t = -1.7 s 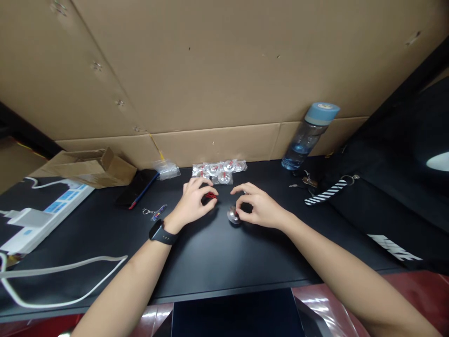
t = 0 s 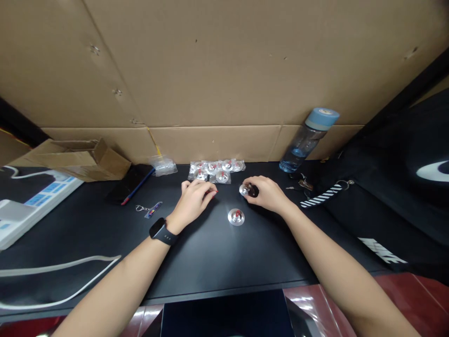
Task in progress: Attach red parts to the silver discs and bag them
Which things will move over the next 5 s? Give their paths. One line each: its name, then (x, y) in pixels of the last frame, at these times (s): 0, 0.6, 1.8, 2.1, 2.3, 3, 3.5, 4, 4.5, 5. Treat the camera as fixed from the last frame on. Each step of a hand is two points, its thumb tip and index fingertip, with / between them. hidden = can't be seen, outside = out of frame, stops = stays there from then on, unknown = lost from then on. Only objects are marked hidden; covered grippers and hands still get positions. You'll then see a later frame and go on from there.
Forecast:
silver disc: (247, 189) (228, 193) (227, 196) (228, 197) (229, 196) (223, 202) (221, 216) (221, 222) stops
small red stem: (214, 193) (222, 194) (225, 198) (227, 198) (229, 198) (229, 201) (225, 215) (220, 220) stops
left hand: (215, 192)/(215, 194) (222, 193)/(223, 194) (222, 196)/(224, 196) (223, 196)/(224, 196) (223, 198)/(225, 197) (224, 210)/(225, 194) (205, 199)/(210, 195) (176, 185)/(174, 179) (175, 181)/(177, 171) (179, 180)/(177, 169)
right hand: (249, 195)/(244, 187) (230, 205)/(232, 192) (230, 202)/(230, 201) (231, 200)/(229, 199) (232, 200)/(230, 201) (236, 201)/(235, 203) (230, 215)/(229, 216) (229, 218)/(224, 214) (236, 208)/(232, 206) (239, 210)/(235, 208)

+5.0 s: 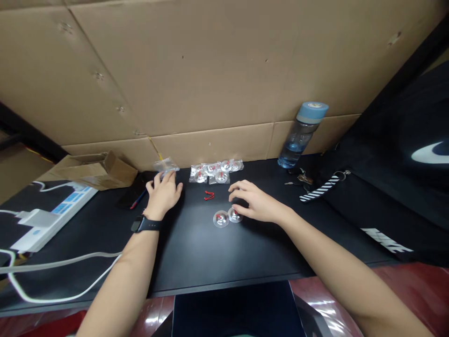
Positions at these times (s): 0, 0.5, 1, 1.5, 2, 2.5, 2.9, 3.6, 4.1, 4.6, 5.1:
silver disc with red stem: (235, 215) (235, 216) (230, 201) (226, 194) (227, 191) (237, 193) (243, 201) (235, 199) (229, 190) (228, 192) (226, 195)
silver disc: (221, 219) (223, 221) (222, 206) (223, 195) (225, 192) (235, 193) (242, 201) (233, 199) (228, 190) (227, 193) (225, 196)
small red stem: (220, 218) (219, 210) (217, 201) (215, 194) (221, 193) hidden hidden hidden hidden hidden hidden
small clear plastic bag: (166, 168) (223, 186) (224, 200) (224, 200) (224, 200) (226, 191) (226, 191) (223, 192) (229, 197) (230, 199) (225, 196)
left hand: (180, 183)/(178, 173) (226, 210)/(229, 203) (220, 205)/(222, 203) (219, 193)/(215, 186) (220, 194)/(220, 191) (227, 210)/(231, 200) (230, 219)/(238, 208) (230, 223)/(240, 211) (230, 221)/(237, 215) (219, 203)/(226, 195) (217, 199)/(220, 187)
right hand: (235, 207)/(231, 205) (238, 214)/(233, 214) (237, 199)/(235, 201) (229, 193)/(229, 194) (229, 196)/(225, 184) (242, 201)/(233, 190) (247, 208)/(242, 203) (238, 200)/(229, 191) (233, 192)/(228, 186) (237, 199)/(235, 195) (235, 193)/(240, 199)

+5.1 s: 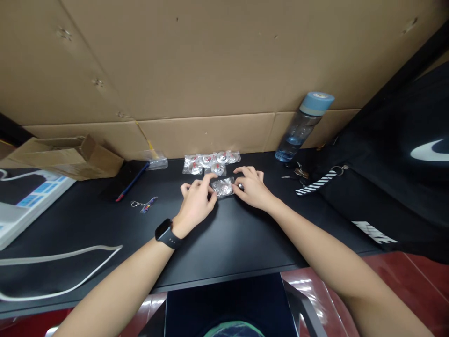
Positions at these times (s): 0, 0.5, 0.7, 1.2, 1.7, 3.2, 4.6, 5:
silver disc with red stem: (224, 187) (224, 188) (224, 188) (226, 189) (225, 187) (233, 165) stops
small clear plastic bag: (223, 188) (223, 189) (223, 188) (225, 189) (223, 187) (234, 165) stops
silver disc: hidden hidden hidden hidden hidden (244, 183) (221, 185) (221, 187)
small red stem: hidden hidden hidden hidden hidden (215, 199) (219, 188) (221, 190)
left hand: (214, 192)/(217, 179) (218, 198)/(221, 189) (218, 194)/(220, 190) (215, 189)/(216, 192) (217, 190)/(215, 192) (212, 196)/(211, 198) (216, 187)/(217, 185) (215, 188)/(218, 187)
right hand: (233, 186)/(237, 191) (231, 195)/(226, 188) (234, 188)/(226, 183) (232, 190)/(228, 181) (233, 188)/(227, 178) (246, 191)/(240, 179) (222, 200)/(227, 185) (221, 200)/(225, 185)

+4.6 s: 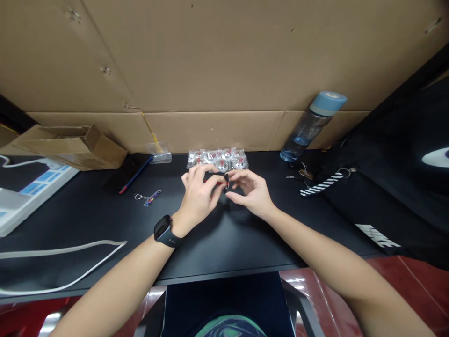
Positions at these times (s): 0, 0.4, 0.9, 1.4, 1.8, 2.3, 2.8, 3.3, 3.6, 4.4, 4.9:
silver disc: (227, 183) (227, 184) (223, 180) (227, 189) (225, 194) (236, 209) stops
silver disc: hidden hidden (244, 186) (244, 186) (245, 185) (247, 184) (246, 190) (244, 192) (243, 193) (237, 182) (231, 187)
small red stem: (224, 185) (226, 187) (222, 183) (226, 187) (229, 192) (238, 208) stops
small red stem: hidden hidden hidden hidden hidden (210, 184) (214, 185) (215, 185) (215, 185) (219, 182) (225, 185)
left hand: (221, 184)/(222, 182) (221, 185)/(223, 184) (220, 183)/(220, 182) (220, 182)/(221, 179) (229, 200)/(229, 191) (209, 185)/(212, 182) (214, 185)/(214, 186) (217, 187)/(218, 185) (218, 186)/(218, 186) (221, 183)/(221, 184) (224, 184)/(225, 184)
right hand: (228, 197)/(233, 182) (227, 197)/(232, 183) (230, 186)/(230, 188) (231, 186)/(229, 188) (232, 191)/(229, 191) (246, 190)/(240, 181) (248, 196)/(241, 186) (252, 199)/(241, 192) (252, 199)/(237, 190) (241, 192)/(235, 175) (232, 201)/(232, 176)

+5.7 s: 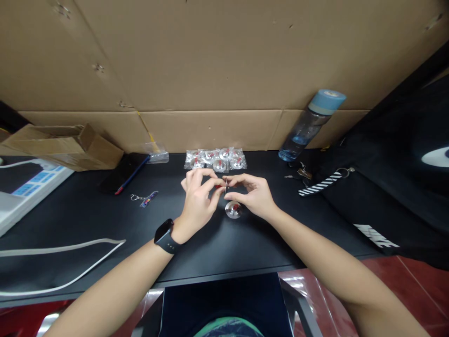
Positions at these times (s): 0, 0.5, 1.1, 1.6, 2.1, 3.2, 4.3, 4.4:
left hand: (220, 185)/(222, 186) (221, 185)/(222, 184) (222, 186)/(224, 186) (225, 188)/(226, 188) (229, 200)/(230, 181) (229, 202)/(225, 182) (226, 197)/(225, 180) (226, 197)/(226, 183)
right hand: (225, 199)/(230, 188) (230, 191)/(224, 191) stops

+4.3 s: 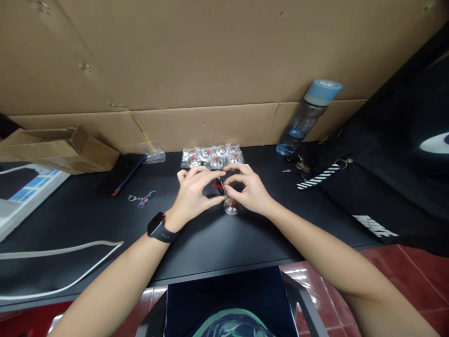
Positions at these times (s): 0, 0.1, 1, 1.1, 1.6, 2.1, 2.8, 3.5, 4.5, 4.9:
silver disc: (232, 207) (232, 207) (232, 207) (232, 207) (229, 208) (230, 193) (224, 180) stops
silver disc: (222, 186) (223, 188) (226, 189) (222, 189) (210, 184) (207, 188) (218, 179) (220, 181) stops
small red stem: (234, 204) (234, 204) (234, 204) (234, 204) (233, 207) (235, 190) (229, 178) (227, 181) (230, 181) (232, 180)
small red stem: (218, 186) (219, 187) (225, 186) (222, 186) (207, 185) (204, 187) (212, 178) (213, 179) (216, 183) (217, 184)
left hand: (223, 194)/(221, 177) (223, 194)/(223, 180) (223, 190)/(225, 182) (222, 189)/(223, 186) (206, 184)/(208, 187) (204, 183)/(205, 191) (214, 179)/(215, 180) (216, 180)/(217, 180) (213, 186)/(219, 182) (191, 175)/(194, 168)
right hand: (227, 186)/(224, 188) (227, 187)/(226, 189) (227, 185)/(227, 187) (227, 186)/(227, 187) (234, 217)/(230, 210) (234, 190)/(232, 191) (231, 178)/(230, 179) (226, 181)/(226, 171) (224, 191)/(221, 172) (228, 194)/(222, 171)

